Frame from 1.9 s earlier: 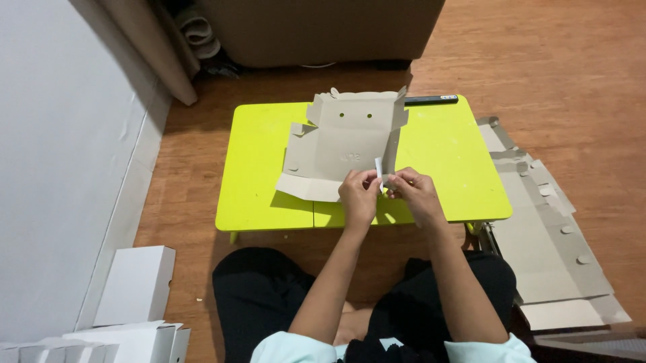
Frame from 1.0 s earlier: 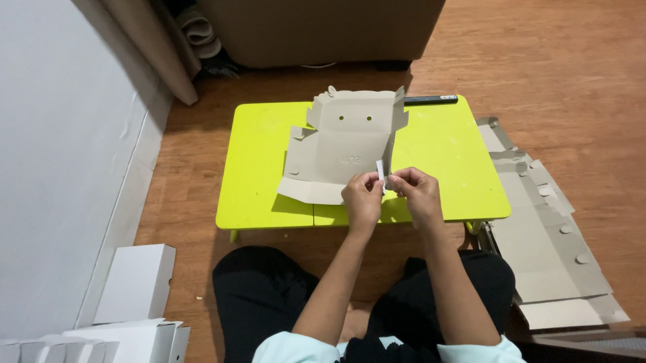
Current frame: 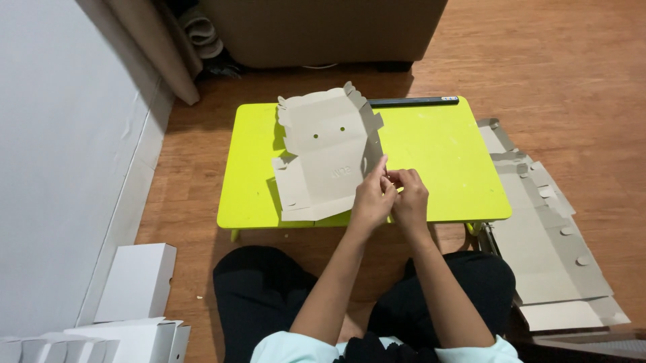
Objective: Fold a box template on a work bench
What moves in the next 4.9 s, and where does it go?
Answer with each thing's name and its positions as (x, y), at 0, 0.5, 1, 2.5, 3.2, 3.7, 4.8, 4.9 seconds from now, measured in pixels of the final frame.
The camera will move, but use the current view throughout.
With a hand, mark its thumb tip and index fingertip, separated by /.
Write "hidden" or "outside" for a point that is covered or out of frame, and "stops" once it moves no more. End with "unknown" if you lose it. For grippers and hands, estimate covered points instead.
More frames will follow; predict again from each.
cardboard box template: (330, 151) (331, 147) (352, 143) (352, 143) (356, 143) (357, 140) (352, 139) (351, 138)
left hand: (389, 183)/(386, 156) (285, 190)/(290, 172) (309, 189)/(310, 168) (307, 192)/(303, 172) (328, 197)/(314, 170) (330, 187)/(325, 162) (342, 189)/(334, 160) (346, 191)/(329, 165)
right hand: (380, 179)/(387, 175) (395, 179)/(392, 180) (415, 174)/(410, 176) (314, 204)/(317, 206) (337, 179)/(336, 173) (396, 175)/(392, 164) (370, 179)/(371, 171) (353, 189)/(355, 187)

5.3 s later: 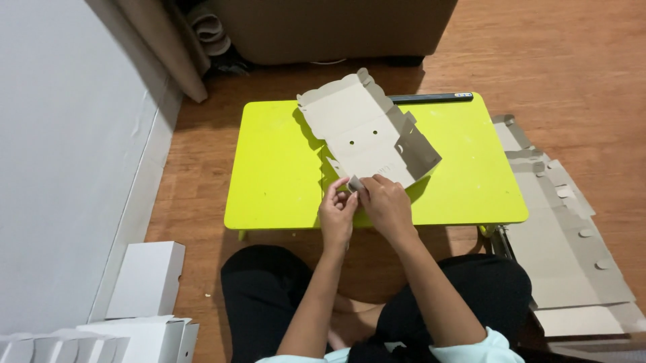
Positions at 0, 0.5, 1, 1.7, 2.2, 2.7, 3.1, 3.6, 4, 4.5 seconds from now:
left hand: (358, 196)/(349, 179) (353, 199)/(347, 181) (355, 183)/(337, 174) (357, 185)/(339, 173) (358, 185)/(338, 172) (358, 187)/(340, 173) stops
right hand: (362, 191)/(361, 187) (365, 185)/(362, 179) (359, 185)/(359, 178) (365, 181)/(358, 176) (367, 183)/(360, 173) (364, 184)/(358, 173) (362, 182)/(357, 175) (362, 180)/(358, 175) (362, 183)/(359, 176) (365, 182)/(366, 175)

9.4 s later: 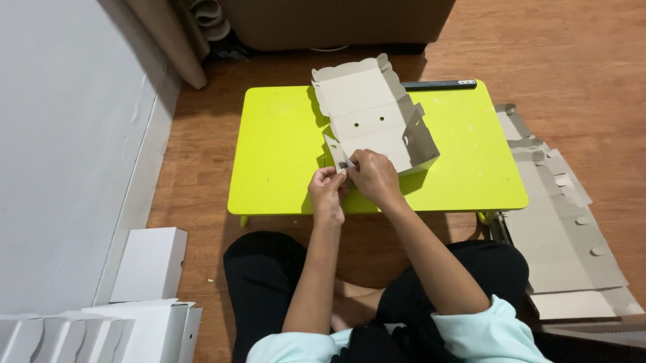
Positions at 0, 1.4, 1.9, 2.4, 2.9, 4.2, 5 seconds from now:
right hand: (354, 172)/(351, 168) (351, 176)/(350, 170) (353, 171)/(348, 166) (351, 173)/(352, 163) (357, 170)/(353, 160) (352, 166)/(352, 158) (361, 165)/(353, 152)

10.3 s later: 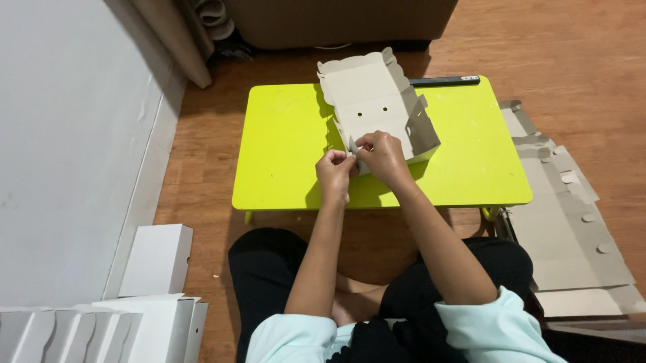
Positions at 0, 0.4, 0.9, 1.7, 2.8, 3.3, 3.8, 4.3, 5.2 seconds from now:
cardboard box template: (376, 114) (382, 111) (380, 112) (387, 117) (386, 118) (387, 120) (401, 130) stops
left hand: (355, 159)/(351, 155) (356, 159)/(353, 153) (357, 156)/(355, 145) (356, 171)/(346, 148) (354, 177)/(344, 150) (348, 181)/(342, 156) (349, 182)/(344, 160) (347, 182)/(338, 162) (334, 173)/(332, 158)
right hand: (363, 153)/(355, 144) (363, 154)/(355, 145) (360, 151)/(354, 143) (355, 160)/(348, 146) (352, 161)/(347, 159) (347, 163)/(334, 144) (345, 168)/(349, 155) (342, 166)/(350, 157) (461, 156)/(456, 150)

